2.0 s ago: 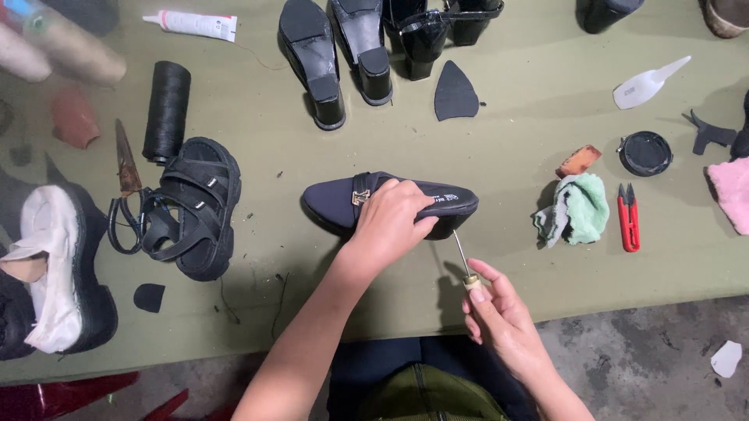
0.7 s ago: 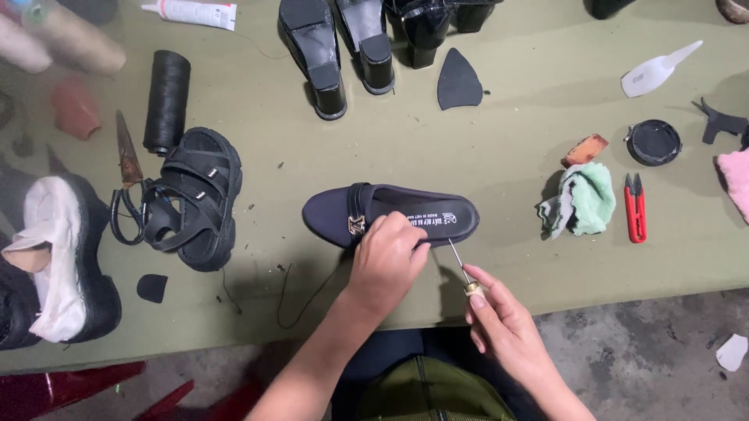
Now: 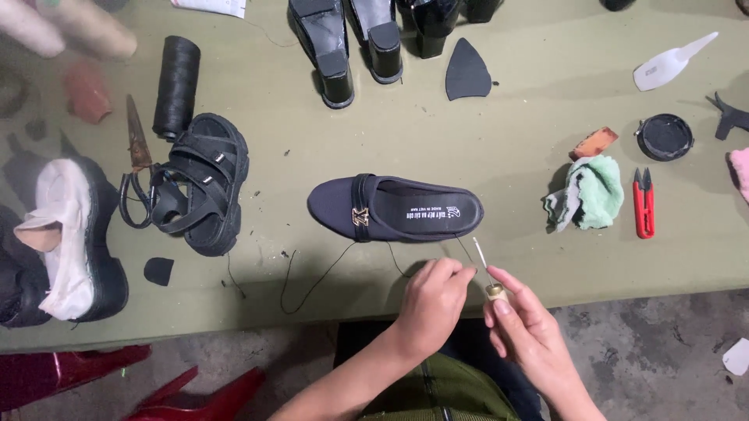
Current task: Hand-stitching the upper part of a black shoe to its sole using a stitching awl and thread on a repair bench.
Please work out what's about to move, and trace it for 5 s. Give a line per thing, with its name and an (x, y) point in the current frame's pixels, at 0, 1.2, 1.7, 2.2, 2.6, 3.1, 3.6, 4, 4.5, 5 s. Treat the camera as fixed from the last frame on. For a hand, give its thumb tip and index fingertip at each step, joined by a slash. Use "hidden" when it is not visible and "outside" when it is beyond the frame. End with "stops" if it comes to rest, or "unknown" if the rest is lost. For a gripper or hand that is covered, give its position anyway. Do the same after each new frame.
black mule shoe with gold buckle: (394, 209) (395, 205) (396, 202) (396, 196) (396, 194) (397, 191) (397, 192) (395, 201) stops
stitching awl with wooden handle: (493, 285) (470, 275) (471, 270) (472, 258) (469, 253) (471, 246) (470, 250) (490, 276) (498, 269) (481, 277)
strand of black thread: (398, 267) (425, 273) (430, 272) (429, 269) (429, 269) (429, 269) (428, 266) (434, 266) stops
left hand: (463, 276)/(473, 270) (427, 224)/(431, 226) (435, 214)/(436, 215) (440, 204)/(443, 199) (440, 200)/(442, 198) (438, 191)/(433, 206) (440, 193)/(433, 210) (435, 216)/(440, 207) (438, 216)/(443, 206) (435, 229)/(440, 215)
right hand: (498, 307)/(487, 270) (474, 289)/(463, 260) (474, 284)/(464, 255) (475, 274)/(467, 244) (472, 268)/(465, 237) (472, 261)/(468, 231) (472, 266)/(467, 234) (497, 292)/(484, 259) (504, 283)/(492, 253) (487, 291)/(474, 259)

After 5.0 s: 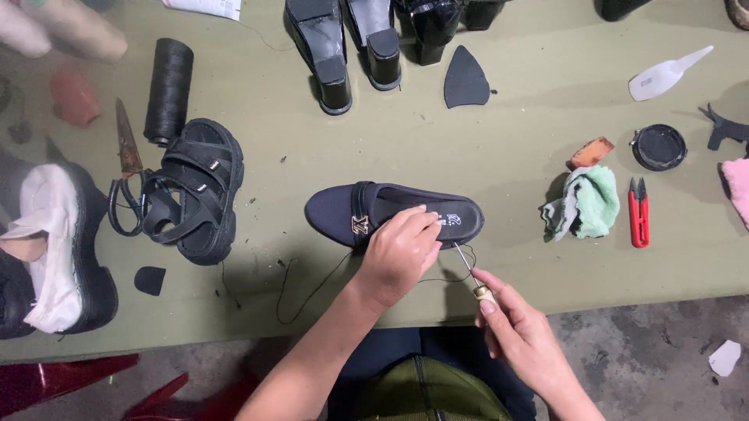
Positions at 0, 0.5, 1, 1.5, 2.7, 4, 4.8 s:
black mule shoe with gold buckle: (394, 215) (394, 214) (396, 198) (399, 193) (398, 198) (395, 215) (395, 218)
stitching awl with wooden handle: (480, 289) (477, 293) (485, 277) (482, 250) (510, 215) (471, 276) (466, 293)
strand of black thread: (433, 280) (433, 279) (431, 273) (431, 273) (433, 266) (432, 285) (429, 299)
left hand: (433, 240)/(438, 227) (431, 237)/(439, 224) (442, 215)/(446, 196) (445, 201)/(450, 194) (447, 212)/(452, 218) (443, 238)/(444, 243) (439, 238)/(445, 226)
right hand: (486, 304)/(473, 270) (483, 308)/(470, 277) (489, 292)/(480, 258) (485, 262)/(477, 232) (468, 229)/(491, 228) (469, 288)/(461, 272) (469, 304)/(458, 288)

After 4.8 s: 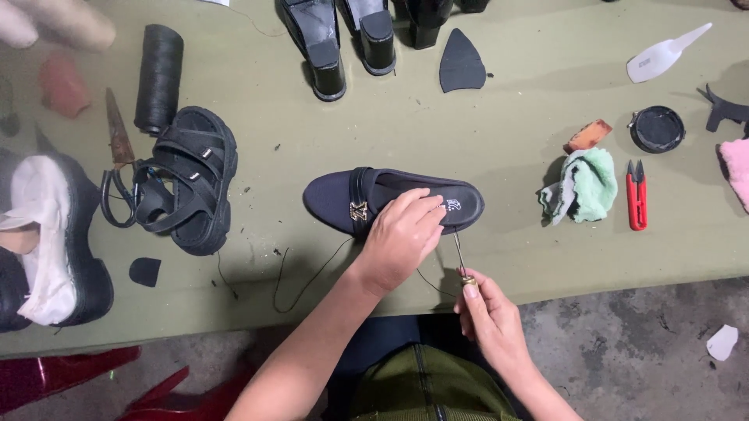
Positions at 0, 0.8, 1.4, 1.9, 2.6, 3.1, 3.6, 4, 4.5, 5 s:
black mule shoe with gold buckle: (393, 202) (394, 194) (395, 193) (396, 180) (397, 180) (396, 178) (394, 182) stops
stitching awl with wooden handle: (466, 277) (468, 266) (471, 265) (476, 237) (474, 232) (473, 228) (473, 229) (477, 226) (472, 226) (481, 227)
strand of black thread: (428, 283) (431, 277) (433, 276) (431, 248) stops
left hand: (437, 222)/(443, 209) (441, 205)/(446, 200) (443, 214)/(448, 199) (446, 181)/(450, 182) (454, 182)/(454, 177) (447, 174)/(446, 177) (445, 159)/(453, 162) (412, 177)/(421, 157) (412, 191)/(415, 174) (396, 167)/(404, 147)
right hand: (469, 288)/(458, 273) (469, 277)/(462, 255) (474, 276)/(466, 255) (479, 248)/(471, 229) (480, 240)/(470, 223) (479, 239)/(470, 221) (478, 236)/(468, 221) (483, 232)/(472, 217) (479, 233)/(467, 220) (486, 234)/(475, 221)

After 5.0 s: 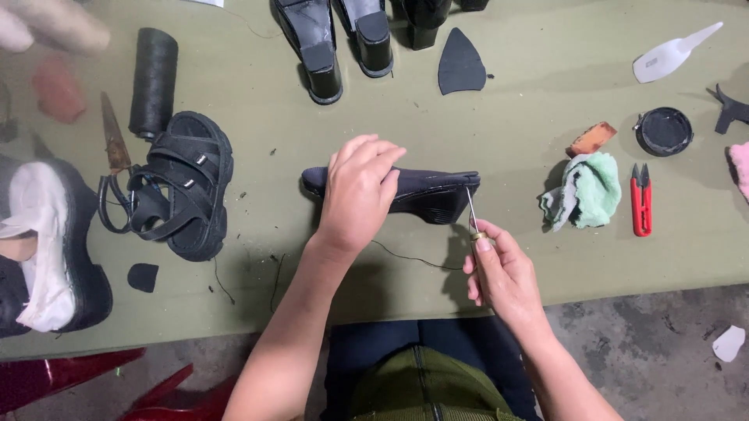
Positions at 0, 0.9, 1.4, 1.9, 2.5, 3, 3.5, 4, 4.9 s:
stitching awl with wooden handle: (479, 234) (473, 231) (470, 224) (477, 228) (472, 233) (469, 247) stops
left hand: (392, 173)/(400, 153) (444, 187)/(447, 177) (443, 178)/(446, 171) (444, 184)/(448, 173) (446, 189)/(447, 179) (447, 203)/(450, 192) (436, 201)/(449, 200) stops
right hand: (484, 242)/(473, 227) (480, 239)/(469, 223) (479, 229)/(467, 214) (484, 231)/(475, 208) (480, 237)/(469, 212) (476, 254)/(465, 226) (470, 260)/(463, 231) (466, 269)/(470, 238) (469, 268)/(471, 239)

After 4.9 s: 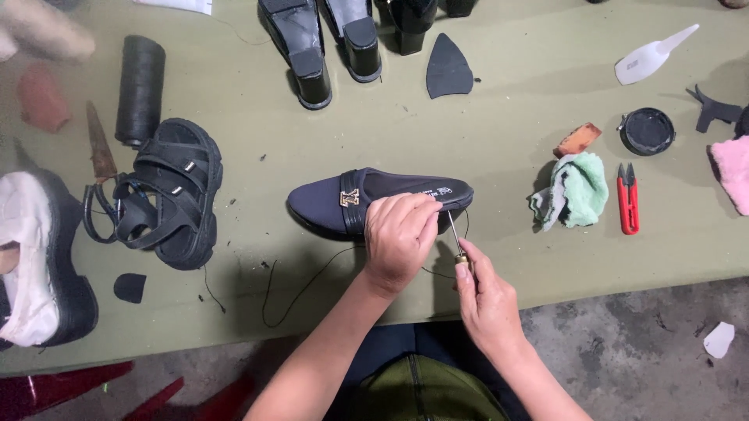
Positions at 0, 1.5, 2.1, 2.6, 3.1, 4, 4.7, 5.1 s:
left hand: (428, 204)/(438, 205) (426, 219)/(435, 222) (428, 211)/(437, 211) (428, 210)/(437, 209) (428, 210)/(438, 208) (419, 207)/(436, 203) (431, 215)/(440, 205) (424, 214)/(440, 217)

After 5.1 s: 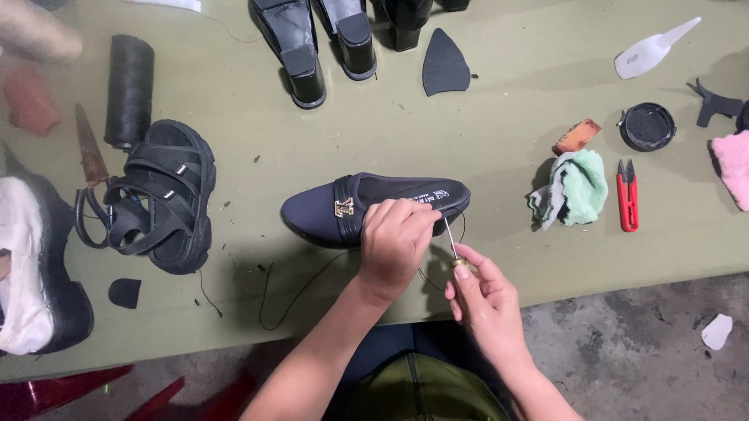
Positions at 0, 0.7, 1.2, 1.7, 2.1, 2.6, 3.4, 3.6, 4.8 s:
strand of black thread: (427, 281) (427, 281) (427, 281) (427, 281) (427, 281) (468, 242) (466, 243) (466, 242) (464, 233)
right hand: (459, 269)/(452, 248) (451, 267)/(457, 245) (452, 268)/(457, 245) (460, 264)/(451, 242) (459, 264)/(451, 238) (451, 282)/(457, 256) (452, 284)/(457, 258) (452, 284)/(457, 257) (451, 275)/(456, 252)

